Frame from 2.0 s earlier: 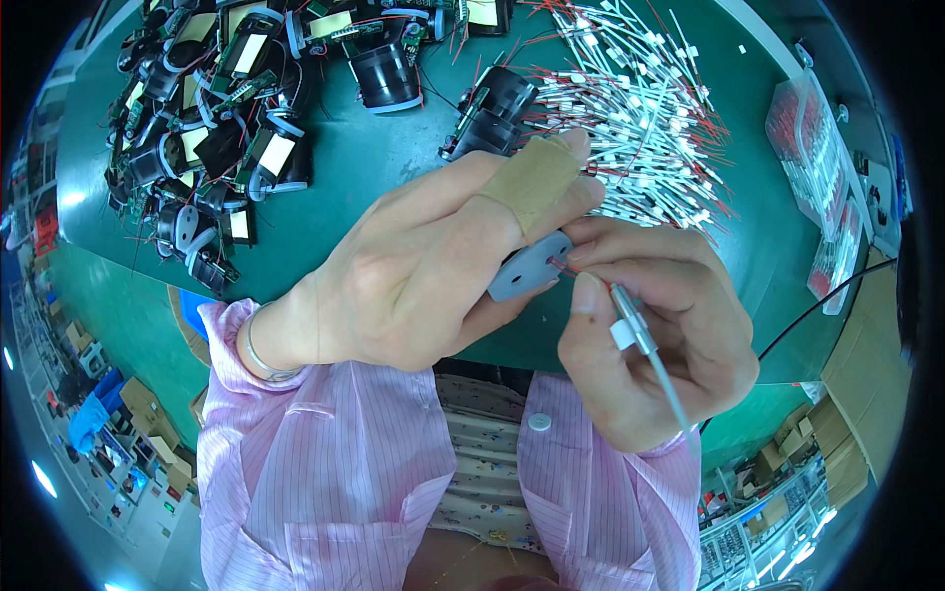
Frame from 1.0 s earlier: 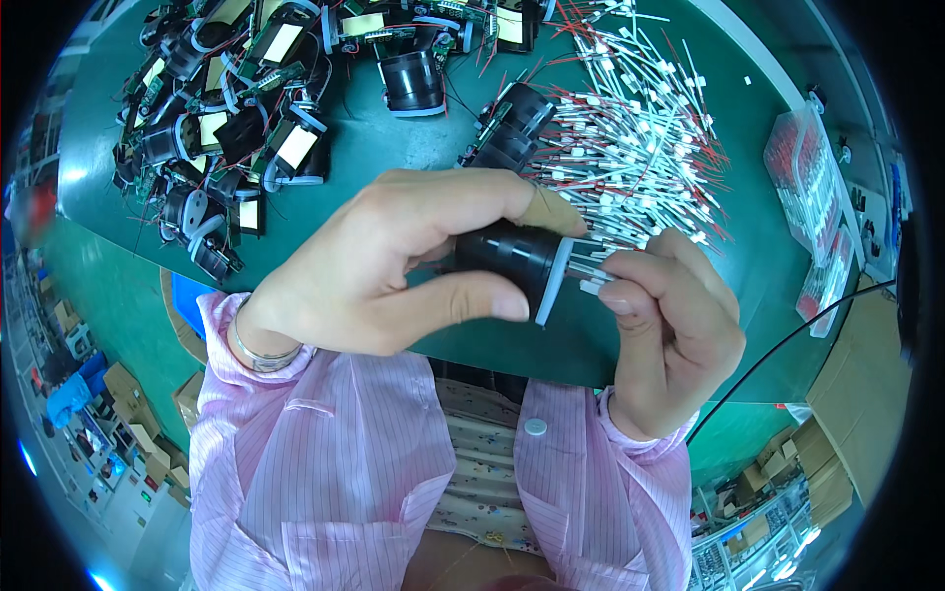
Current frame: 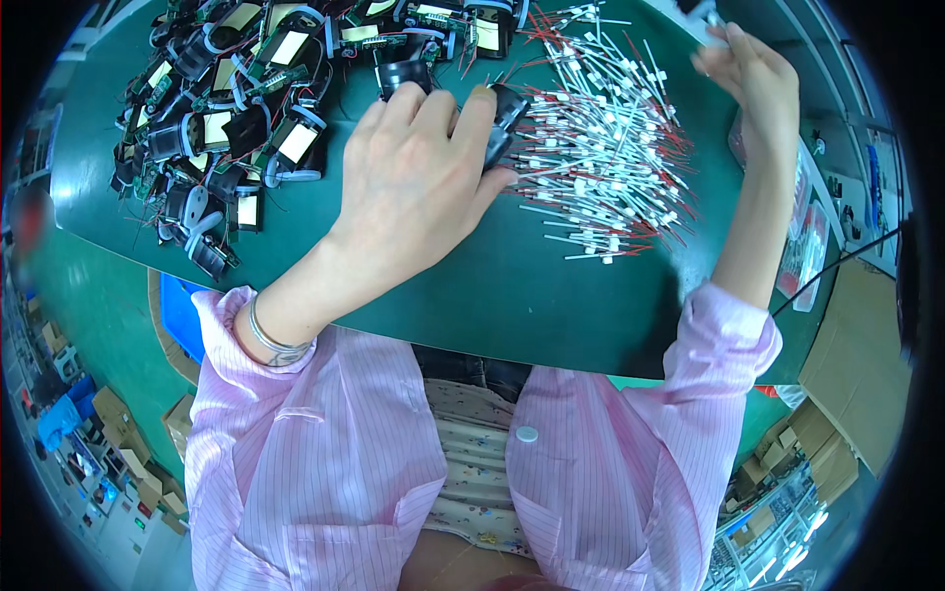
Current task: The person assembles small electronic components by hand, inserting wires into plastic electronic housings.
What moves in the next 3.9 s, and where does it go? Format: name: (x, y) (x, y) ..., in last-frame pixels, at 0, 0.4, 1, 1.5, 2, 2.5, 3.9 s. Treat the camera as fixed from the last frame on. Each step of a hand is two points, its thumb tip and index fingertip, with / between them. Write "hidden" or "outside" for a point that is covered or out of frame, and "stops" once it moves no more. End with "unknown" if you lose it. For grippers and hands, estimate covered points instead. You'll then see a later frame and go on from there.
black housing with gray cap: (495, 142) (491, 117) (478, 205) (450, 141) (449, 226) (444, 251) (491, 250)
white stem with red wires: hidden (649, 58) (553, 292) (615, 221) (551, 230) (606, 240) (625, 292)
left hand: (497, 168)/(487, 104) (471, 143)/(485, 99) (477, 247)/(528, 194) (485, 138)/(507, 105) (504, 229)/(521, 221) (497, 242)/(508, 238) (521, 285)/(541, 122)
right hand: (730, 29)/(711, 31) (654, 65)/(661, 66) (567, 291)/(559, 264) (638, 218)/(640, 197) (544, 241)/(568, 223) (533, 265)/(559, 212) (560, 272)/(581, 251)

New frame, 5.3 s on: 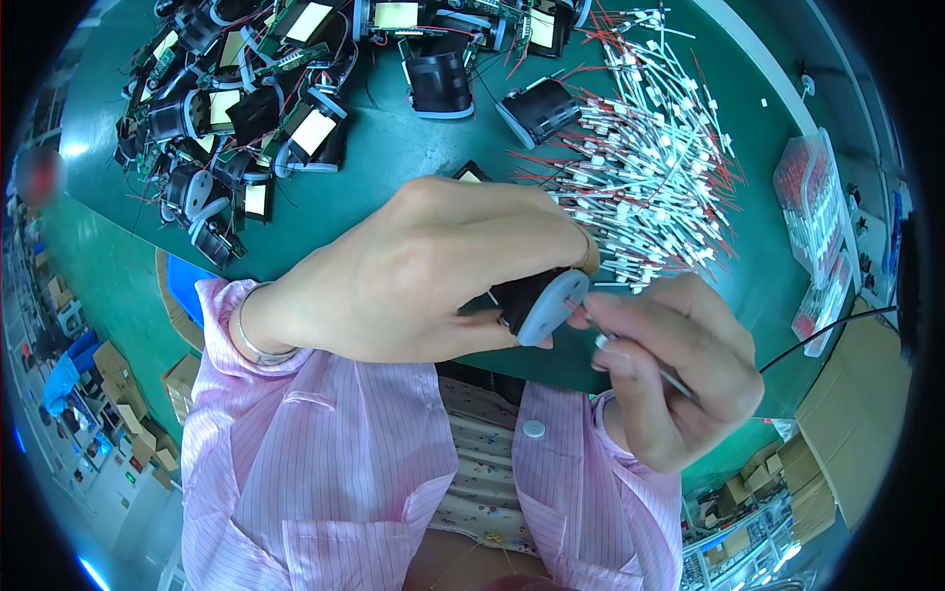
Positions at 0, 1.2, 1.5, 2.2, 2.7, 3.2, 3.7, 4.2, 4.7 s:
black housing with gray cap: (539, 304) (725, 99) hidden hidden hidden hidden hidden hidden hidden
black housing with gray cap: (439, 84) (438, 71) (415, 77) (464, 169) (478, 280) (473, 288) (468, 298) (462, 321) (468, 308)
white stem with red wires: (608, 341) (762, 123) hidden hidden hidden hidden hidden hidden hidden
white stem with red wires: hidden hidden (652, 13) (638, 262) (594, 285) (611, 296) (677, 310) (664, 326) (657, 314)
left hand: (539, 328)/(570, 260) (427, 114)/(478, 73) (430, 110)/(458, 81) (531, 193)/(567, 90) (550, 285)/(545, 269) (545, 302)/(547, 278) (538, 301)/(542, 305) (527, 310)/(506, 313) (533, 309)/(524, 303)
right hand: (588, 362)/(601, 298) (769, 123)/(756, 143) (669, 13)/(675, 17) (643, 266)/(635, 277) (602, 284)/(595, 313) (613, 296)/(611, 326) (569, 332)/(585, 273) (567, 322)/(577, 295) (572, 314)/(581, 292)

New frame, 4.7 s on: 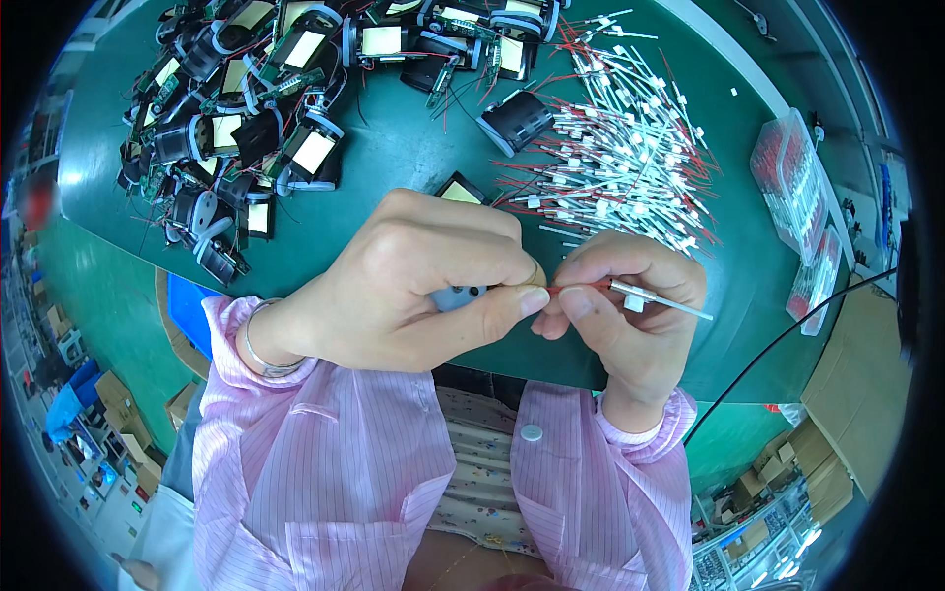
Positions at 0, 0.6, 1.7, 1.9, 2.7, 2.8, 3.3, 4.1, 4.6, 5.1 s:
black housing with gray cap: (459, 297) (512, 264) (490, 195) (527, 247) (535, 270) (536, 271) (537, 277) (538, 284) stops
white stem with red wires: (633, 293) (676, 285) (688, 268) (668, 287) (643, 330) (639, 332) (625, 337) (629, 350) (614, 358) (604, 356)
left hand: (519, 299)/(511, 294) (529, 297)/(567, 194) (524, 221)/(549, 140) (539, 276)/(572, 178) (545, 294)/(572, 210) (547, 297)/(574, 212) (550, 300)/(569, 223) (553, 329)/(572, 236) (546, 327)/(570, 240) (546, 310)/(572, 242)
right hand: (555, 301)/(562, 279) (602, 268)/(611, 258) (637, 245)/(634, 240) (605, 269)/(602, 260) (588, 295)/(598, 288) (584, 296)/(596, 286) (582, 292)/(598, 285) (578, 303)/(595, 285) (572, 305)/(589, 290) (568, 294)/(587, 281)

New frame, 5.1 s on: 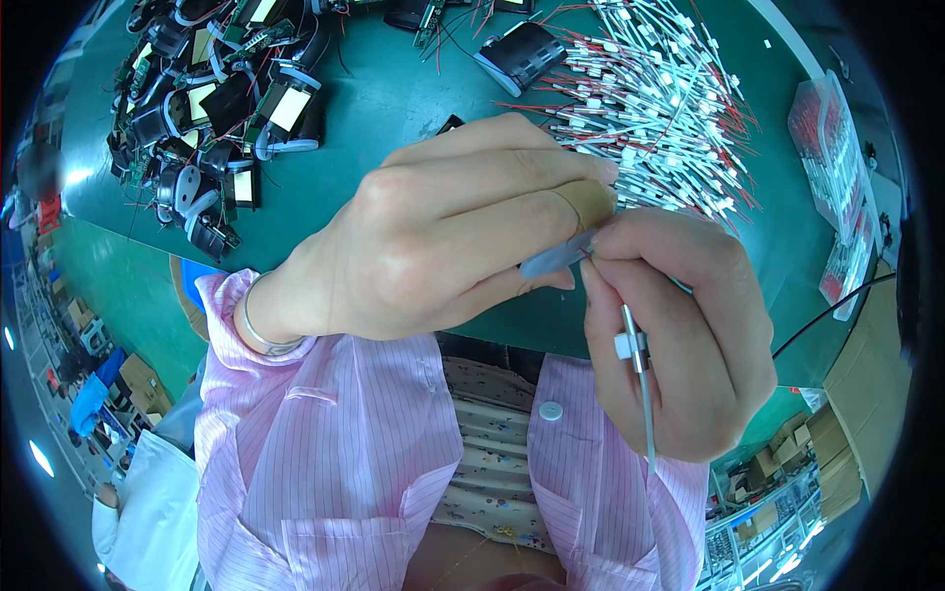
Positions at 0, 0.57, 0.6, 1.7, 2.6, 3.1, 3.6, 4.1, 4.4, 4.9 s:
black housing with gray cap: (555, 256) (556, 220) (554, 226) (524, 246) hidden hidden hidden hidden hidden hidden
black housing with gray cap: (450, 126) (450, 126) (450, 126) (450, 126) (377, 263) (434, 255) (443, 351) (451, 347) (423, 331) (439, 332)
white stem with red wires: (633, 340) (631, 255) (622, 254) (588, 240) hidden hidden hidden hidden hidden hidden
white stem with red wires: hidden hidden hidden hidden (708, 2) (565, 302) (565, 338) (627, 345) (665, 321) (639, 336)
left hand: (564, 278)/(595, 195) (567, 269)/(600, 153) (572, 275)/(607, 158) (484, 265)/(448, 145) (401, 249)/(388, 184) (534, 311)/(530, 259) (508, 341)/(512, 326) (518, 348)/(525, 343) (504, 332)/(508, 311) (507, 330)/(520, 314)
right hand: (591, 260)/(615, 244) (606, 286)/(653, 235) (609, 278)/(648, 242) (596, 248)/(593, 245) (728, 23)/(731, 12) (571, 308)/(566, 317) (579, 334)/(581, 355) (546, 347)/(553, 331) (580, 325)/(588, 303) (564, 332)/(569, 314)

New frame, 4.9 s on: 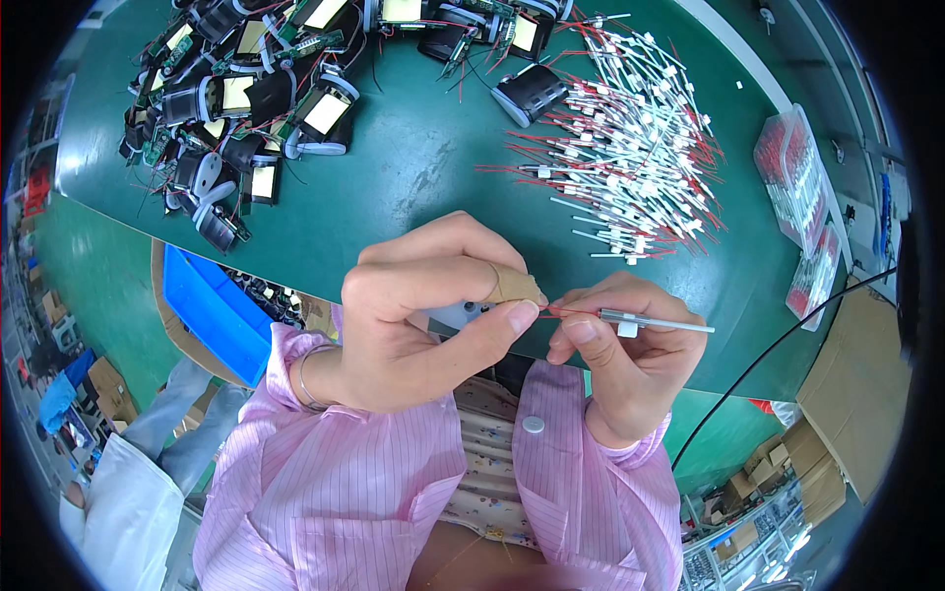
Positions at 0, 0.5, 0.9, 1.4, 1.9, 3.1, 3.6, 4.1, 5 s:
black housing with gray cap: (462, 313) (518, 305) (519, 332) (515, 338) (513, 333) (525, 306) (537, 361) outside hidden
black housing with gray cap: (325, 112) (325, 112) (325, 112) (325, 112) (325, 112) (325, 112) (325, 112) (319, 80) (392, 245)
white stem with red wires: (626, 319) (666, 308) (655, 360) (637, 373) (627, 369) (576, 314) (570, 366) (710, 8) hidden
left hand: (517, 316)/(529, 300) (524, 318)/(555, 244) (518, 335)/(550, 269) (523, 348)/(544, 282) (525, 345)/(533, 283) (523, 349)/(533, 274) (527, 370)/(533, 313) (297, 119)/(338, 60) (364, 227)/(355, 178)
right hand: (564, 318)/(568, 303) (600, 303)/(614, 286) (583, 348)/(599, 331) (577, 350)/(585, 329) (570, 336)/(585, 318) (578, 330)/(576, 294) (560, 358)/(566, 350) (748, 32)/(755, 36) (606, 201)/(621, 166)

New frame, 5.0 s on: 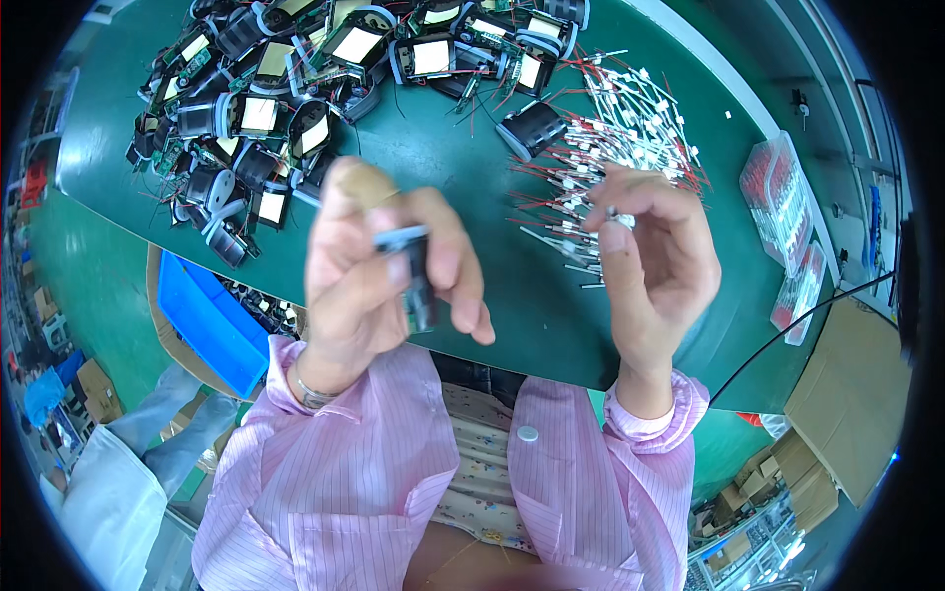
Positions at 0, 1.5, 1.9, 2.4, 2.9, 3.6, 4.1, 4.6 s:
black housing with gray cap: (409, 273) (507, 331) (503, 312) (494, 304) (502, 346) (503, 349) (496, 340) (489, 332)
white stem with red wires: (619, 219) (656, 372) (643, 389) (656, 377) (634, 399) (614, 411) (606, 399) (592, 394)
left hand: (389, 259)/(378, 212) (516, 346)/(542, 251) (540, 370)/(548, 324) (538, 384)/(546, 309) (531, 395)/(520, 243) (533, 403)/(528, 246) (532, 398)/(532, 234) (525, 400)/(523, 234)
right hand: (597, 235)/(612, 206) (574, 361)/(596, 344) (569, 373)/(586, 353) (565, 361)/(582, 340) (553, 368)/(572, 350) (558, 370)/(569, 358) (558, 364)/(568, 348) (537, 356)/(570, 348)

